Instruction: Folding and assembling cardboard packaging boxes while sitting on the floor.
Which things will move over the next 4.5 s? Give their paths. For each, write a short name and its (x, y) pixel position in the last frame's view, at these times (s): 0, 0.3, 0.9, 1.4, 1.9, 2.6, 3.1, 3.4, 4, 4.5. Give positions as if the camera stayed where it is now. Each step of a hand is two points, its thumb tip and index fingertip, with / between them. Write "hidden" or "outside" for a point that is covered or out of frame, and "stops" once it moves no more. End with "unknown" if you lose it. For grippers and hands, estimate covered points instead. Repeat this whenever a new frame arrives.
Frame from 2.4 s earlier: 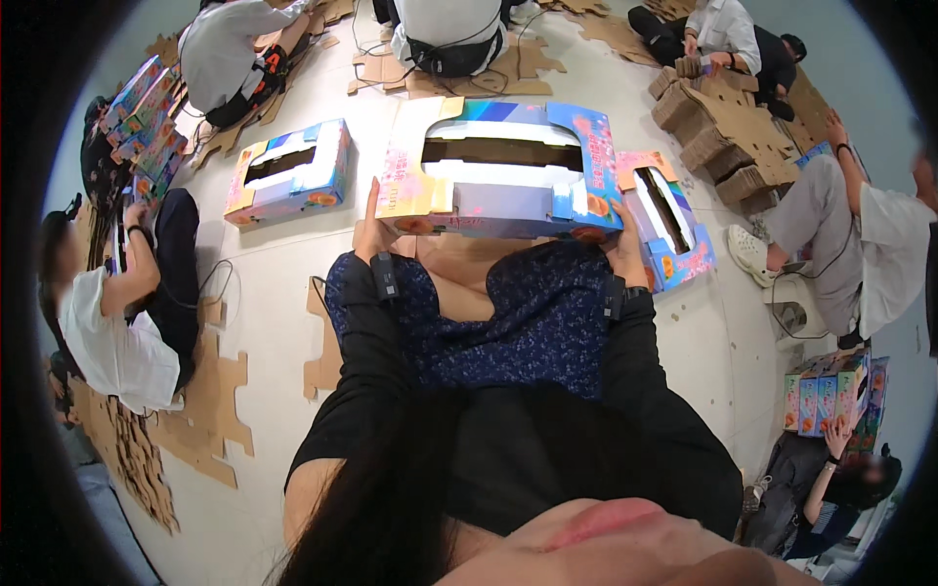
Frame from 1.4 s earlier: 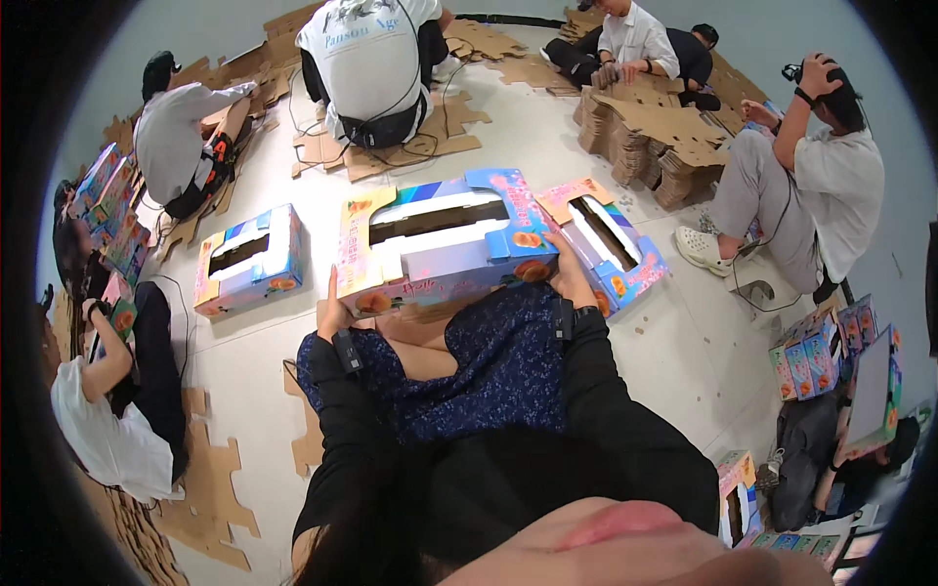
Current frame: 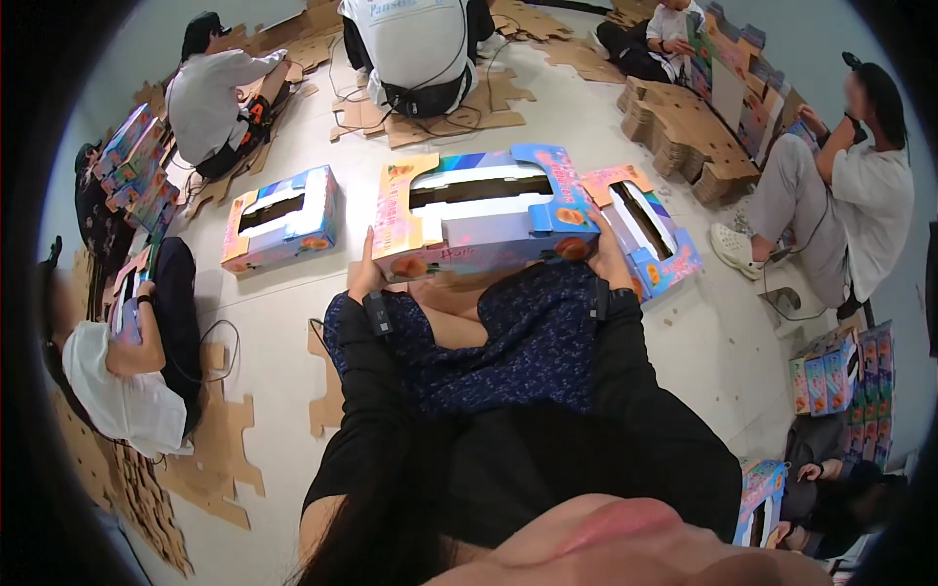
colorful peach-print cardboard box: (484, 209) (483, 209) (480, 212) (480, 228) (481, 228) (479, 226) (478, 234) (475, 224) (427, 221) (304, 169)
left hand: (370, 231)/(395, 235) (365, 231)/(397, 232) (363, 234)/(391, 233) (371, 227)/(402, 236) (376, 224)/(409, 234) (378, 224)/(417, 228) (391, 228)/(413, 238) (391, 222)/(411, 233) (370, 215)/(390, 242) (340, 202)/(322, 210)
right hand: (590, 211)/(579, 209) (590, 210)/(579, 208) (589, 206)/(574, 206) (595, 205)/(580, 200) (587, 211)/(578, 214) (584, 214)/(565, 223) (591, 204)/(571, 205) (593, 201)/(571, 203) (547, 183)/(527, 187) (418, 169)/(401, 155)

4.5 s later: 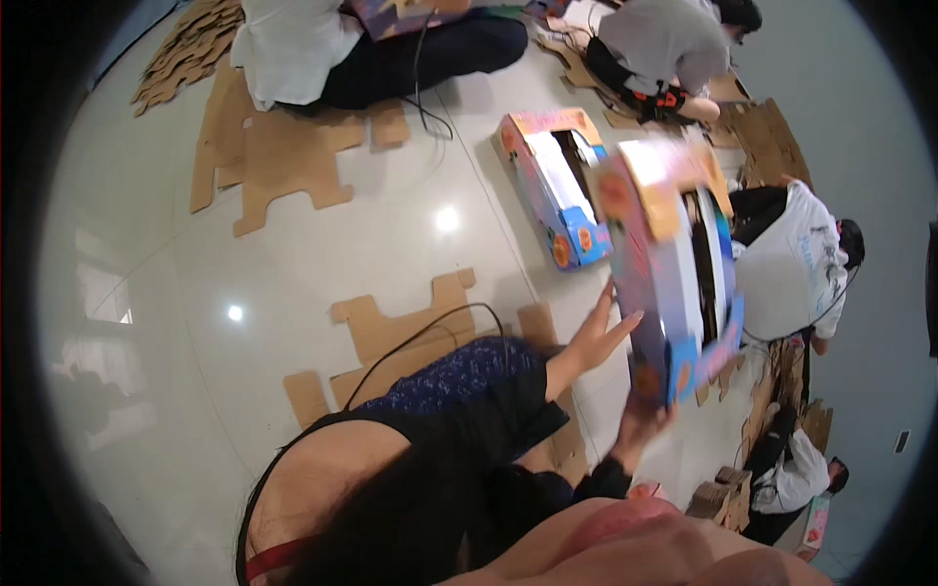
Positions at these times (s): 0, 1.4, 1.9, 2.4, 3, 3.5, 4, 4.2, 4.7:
colorful peach-print cardboard box: (671, 264) (601, 181) stops
pink and blue peach-print cardboard box: (632, 548) (632, 548) (632, 548) (632, 548) (620, 535) (621, 532) (630, 574) (650, 582) (675, 546)
left hand: (637, 317)/(616, 276) (587, 368)/(583, 355) (563, 398)/(557, 385) (531, 409)/(533, 396) (531, 406)/(538, 389) (537, 413)/(543, 396) (537, 412)/(539, 401) (539, 414)/(540, 403) (542, 421)/(539, 411)
right hand: (678, 401)/(685, 363) (566, 494)/(576, 487) (555, 475)/(561, 475) (547, 469)/(554, 464) (592, 561)/(584, 579) (594, 556)/(577, 558) outside outside (646, 563)/(692, 565)

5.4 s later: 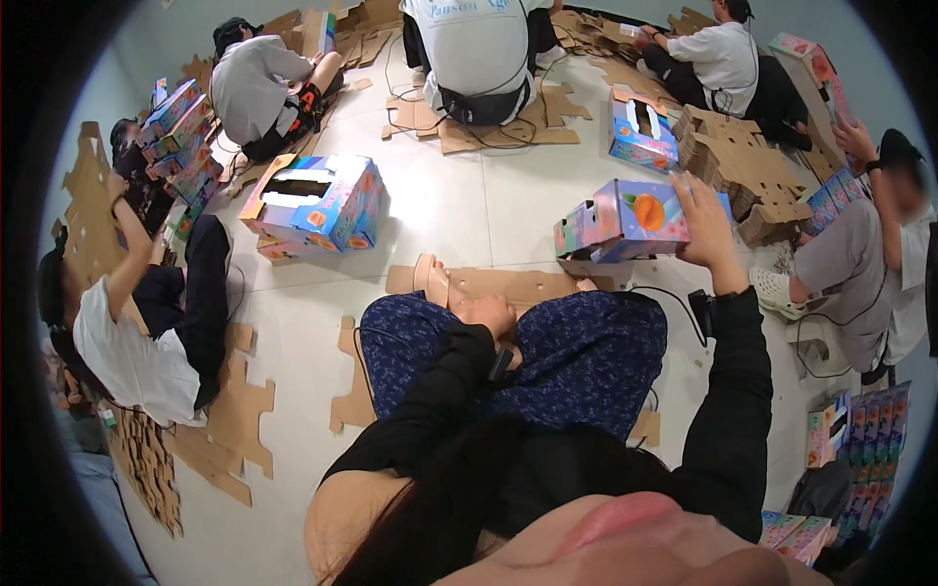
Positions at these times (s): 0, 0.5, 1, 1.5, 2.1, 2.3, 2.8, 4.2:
pink and blue peach-print cardboard box: (642, 223) (660, 218) (671, 90) (644, 106) (670, 187) (690, 228) (746, 248) (682, 243)
blue and orange peach-print cardboard box: (642, 129) (642, 129) (642, 129) (626, 139) (626, 193) (632, 220) (640, 259) (640, 259)
left hand: (507, 306)/(502, 305) (509, 308)/(504, 307) (537, 315)/(535, 310) (540, 319)/(538, 319) (538, 311)/(534, 312) (534, 310)/(531, 312) (531, 307)/(527, 309) (528, 307)/(522, 313)
right hand: (681, 240)/(677, 176) (699, 242)/(717, 193) (689, 132)/(724, 109) (658, 138)/(677, 106) (707, 258)/(738, 214) (724, 311)/(763, 263) (780, 284)/(820, 269) (694, 296)/(681, 294)

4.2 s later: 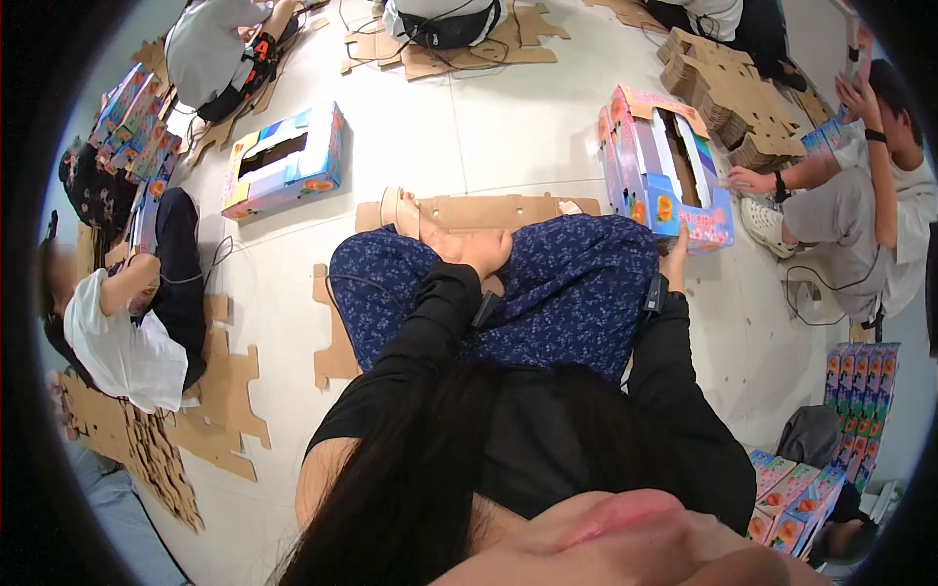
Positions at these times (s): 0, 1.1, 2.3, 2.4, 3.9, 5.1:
left hand: (507, 233)/(502, 240) (517, 232)/(511, 238) (502, 236)/(497, 233) (503, 236)/(498, 233) (380, 216)/(377, 217) (389, 211)/(379, 206)
right hand: (684, 222)/(670, 218) (654, 228)/(658, 224) (498, 249)/(495, 232) (498, 249)/(494, 233) (495, 267)/(483, 242) (491, 266)/(479, 243)

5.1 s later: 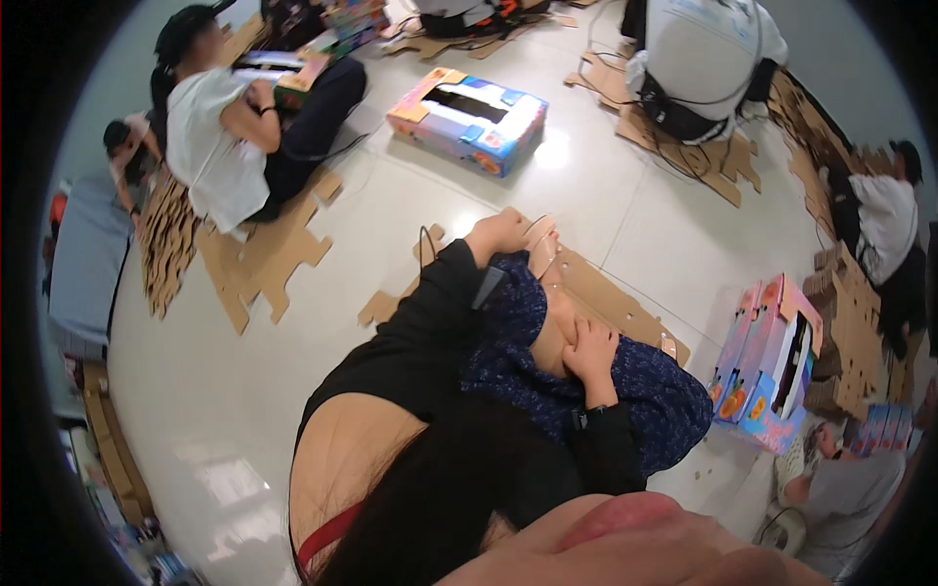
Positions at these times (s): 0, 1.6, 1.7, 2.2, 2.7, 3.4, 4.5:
colorful peach-print cardboard box: (467, 119) (454, 143) (449, 146) (443, 161) (438, 166) (428, 172) (431, 162)
left hand: (528, 235)/(522, 223) (478, 215)/(491, 198) (471, 215)/(490, 207) (474, 246)/(476, 215) (477, 237)/(457, 212) (479, 231)/(452, 214) (472, 234)/(447, 185)

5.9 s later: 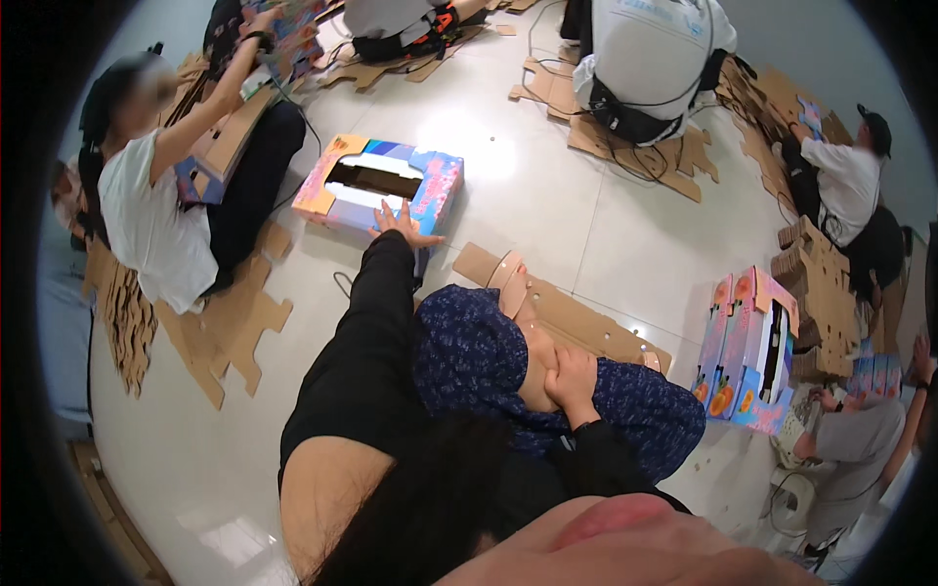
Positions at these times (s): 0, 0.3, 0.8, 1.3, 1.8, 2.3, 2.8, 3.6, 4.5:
colorful peach-print cardboard box: (380, 188) (381, 189) (382, 187) (383, 189) (387, 195) (388, 199) (378, 210) (380, 205) (403, 201)
left hand: (442, 243)/(403, 201) (437, 245)/(401, 202) (427, 248)/(398, 201) (426, 252)/(398, 203) (434, 262)/(403, 212) (430, 266)/(406, 214) (398, 275)/(381, 226) (424, 247)/(402, 202) (371, 262)/(378, 222)

